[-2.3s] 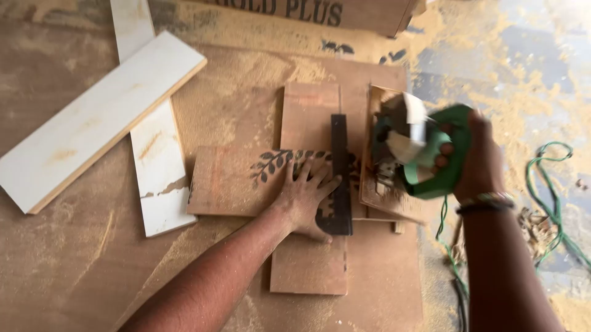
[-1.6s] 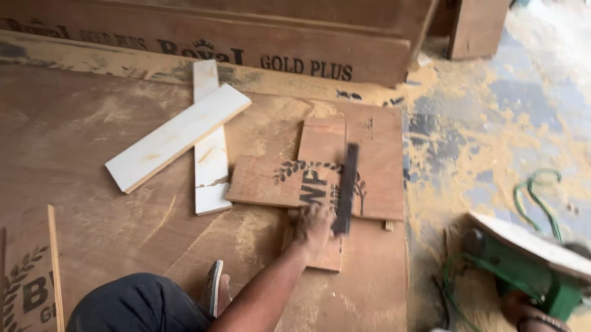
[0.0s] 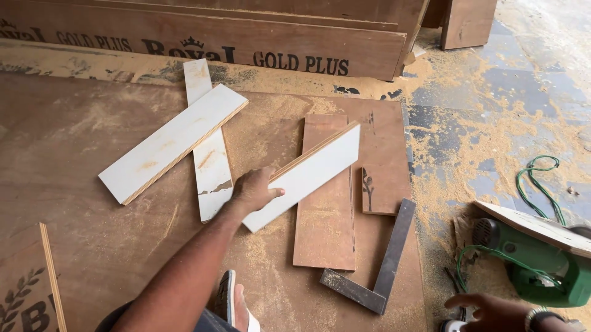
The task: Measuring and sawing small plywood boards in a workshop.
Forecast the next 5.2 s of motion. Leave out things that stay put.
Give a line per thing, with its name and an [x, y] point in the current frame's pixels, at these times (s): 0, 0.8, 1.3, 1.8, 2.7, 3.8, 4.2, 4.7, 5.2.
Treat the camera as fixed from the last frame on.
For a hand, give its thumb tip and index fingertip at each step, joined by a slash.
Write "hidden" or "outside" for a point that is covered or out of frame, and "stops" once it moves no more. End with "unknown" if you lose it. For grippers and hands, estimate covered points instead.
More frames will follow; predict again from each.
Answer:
short white laminated plywood board: [303, 177] [306, 214] [306, 214] [306, 214] [307, 217] [309, 212] stops
blue tape measure: [452, 326] [487, 288] [355, 260] [382, 247] [417, 214] stops
left hand: [283, 193]/[272, 178] [331, 232]/[325, 232] [349, 257]/[343, 263] [316, 257]/[309, 253] [246, 244]/[239, 243] [244, 238]/[235, 242] [241, 237]/[232, 241] [242, 238]/[235, 238] [242, 238]/[236, 237]
right hand: [460, 329]/[448, 307] [481, 286]/[481, 274] [339, 274]/[353, 253] [372, 254]/[377, 250] [407, 218]/[417, 213] stops

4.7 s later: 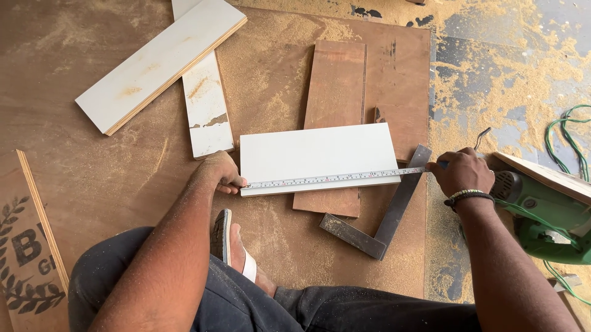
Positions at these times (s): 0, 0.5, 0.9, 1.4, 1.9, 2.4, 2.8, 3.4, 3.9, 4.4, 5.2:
metal try square: [388, 226] [388, 226] [388, 226] [388, 226] [388, 226] [388, 226] [388, 226] [388, 226] [396, 230] [414, 238] [411, 238]
short white laminated plywood board: [319, 159] [318, 158] [318, 157] [319, 158] [316, 158] [318, 162] [319, 168] [323, 147] [318, 153] [275, 136] [280, 135]
small square plywood offcut: [404, 134] [404, 134] [404, 134] [404, 134] [404, 134] [404, 134] [404, 134] [404, 134] [404, 134] [404, 134] [416, 124]
blue tape measure: [442, 165] [442, 163] [442, 165] [444, 167] [442, 173] [450, 217] [440, 233] [446, 239] stops
left hand: [245, 183]/[237, 183] [245, 183]/[238, 182] [244, 184]/[237, 183] [244, 184]/[239, 182] [250, 174]/[237, 173] [292, 169]/[271, 121] [305, 168]/[295, 129] [313, 163]/[296, 142] [318, 167]/[303, 158] [278, 137]/[261, 135] [282, 139]/[266, 139]
right hand: [426, 169]/[438, 165] [428, 167]/[438, 165] [427, 168]/[439, 166] [430, 169]/[443, 167] [427, 174]/[436, 173] [439, 195]/[445, 209] [425, 209]/[437, 240] [429, 226]/[443, 238] [397, 186]/[422, 195] [421, 193]/[440, 215] [443, 137]/[441, 137]

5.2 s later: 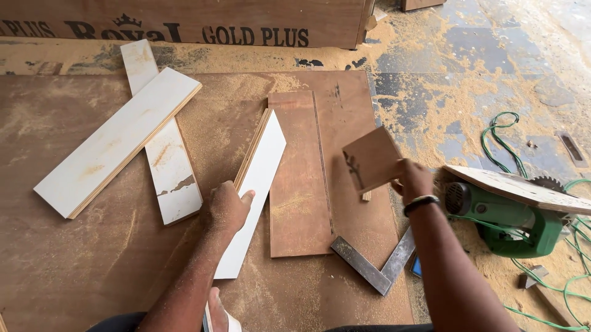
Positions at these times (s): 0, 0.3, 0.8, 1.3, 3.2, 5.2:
short white laminated plywood board: [250, 192] [250, 189] [251, 190] [252, 191] [53, 289] [46, 290]
small square plywood offcut: [373, 160] [418, 157] [423, 160] stops
thin plywood strip: [367, 195] [367, 195] [374, 164] [449, 149] hidden hidden
left hand: [253, 194]/[236, 196] [251, 193]/[236, 194] [254, 192]/[237, 194] [255, 193]/[239, 196] [55, 289]/[30, 298] [101, 258]/[84, 249]
right hand: [399, 166]/[397, 167] [422, 175]/[417, 183] [378, 185]/[381, 189] [426, 179]/[418, 182] unknown

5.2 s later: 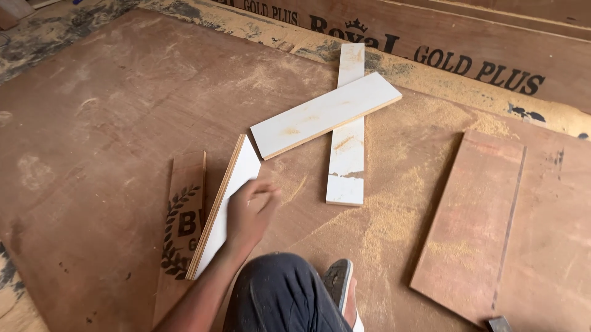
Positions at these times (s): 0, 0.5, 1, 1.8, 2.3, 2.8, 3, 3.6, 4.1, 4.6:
metal try square: [500, 325] [500, 325] [500, 325] [500, 325] [500, 325] [500, 325] [500, 325] [500, 325] [500, 325] outside
long white laminated plywood board: [326, 115] [315, 111] [316, 84] [457, 202] [451, 206] [467, 218] [465, 210] [454, 204] [451, 203] [414, 199]
left hand: [281, 196]/[272, 185] [306, 146]/[290, 128] [304, 103]/[295, 95] [408, 193]/[409, 192] [358, 190]/[341, 174] [368, 185]/[357, 179] [366, 168]/[353, 164] [386, 175]/[365, 157] [404, 201]/[392, 210] [376, 202]/[374, 206]

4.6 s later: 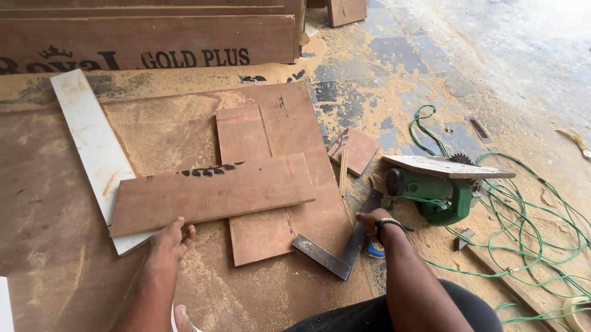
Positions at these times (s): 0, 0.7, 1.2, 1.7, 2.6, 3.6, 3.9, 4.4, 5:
metal try square: [350, 256] [330, 232] [303, 204] [312, 200] [308, 192] stops
left hand: [179, 218]/[182, 221] [310, 275]/[311, 244] [291, 244]/[289, 219] [293, 233]/[287, 201] [286, 234]/[293, 185] stops
right hand: [356, 214]/[366, 228] [317, 181]/[321, 194] [310, 207]/[310, 227] [306, 211]/[309, 217] [311, 203]/[313, 199] [316, 202]/[320, 197] stops

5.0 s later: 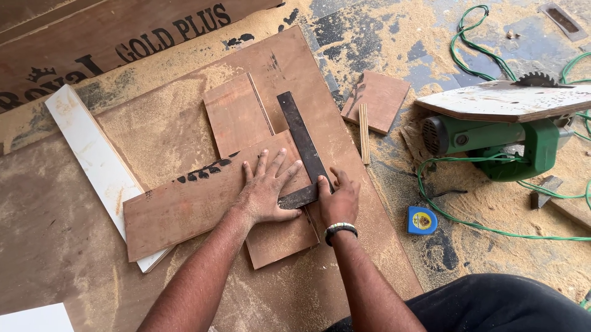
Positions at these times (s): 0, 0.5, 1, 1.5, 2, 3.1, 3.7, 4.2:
metal try square: [314, 170] [309, 158] [299, 141] [313, 173] [359, 220] [358, 231] stops
long white laminated plywood board: [218, 196] [218, 196] [218, 196] [218, 196] [220, 197] [187, 123] [231, 189] [232, 195]
blue tape measure: [422, 220] [422, 220] [422, 220] [422, 220] [422, 220] [422, 220] [422, 220] [423, 236]
left hand: [297, 219]/[299, 164] [298, 220]/[300, 163] [296, 218]/[292, 163] [297, 227]/[294, 169] [209, 219]/[214, 232] [135, 73]/[125, 115] [255, 223]/[231, 183] [264, 229]/[239, 195]
right hand: [323, 179]/[333, 172] [309, 160]/[321, 147] [298, 137]/[306, 122] [319, 178]/[335, 173] [359, 211]/[374, 221] [399, 127]/[345, 125] [400, 139]/[383, 142] [418, 232]/[433, 217]

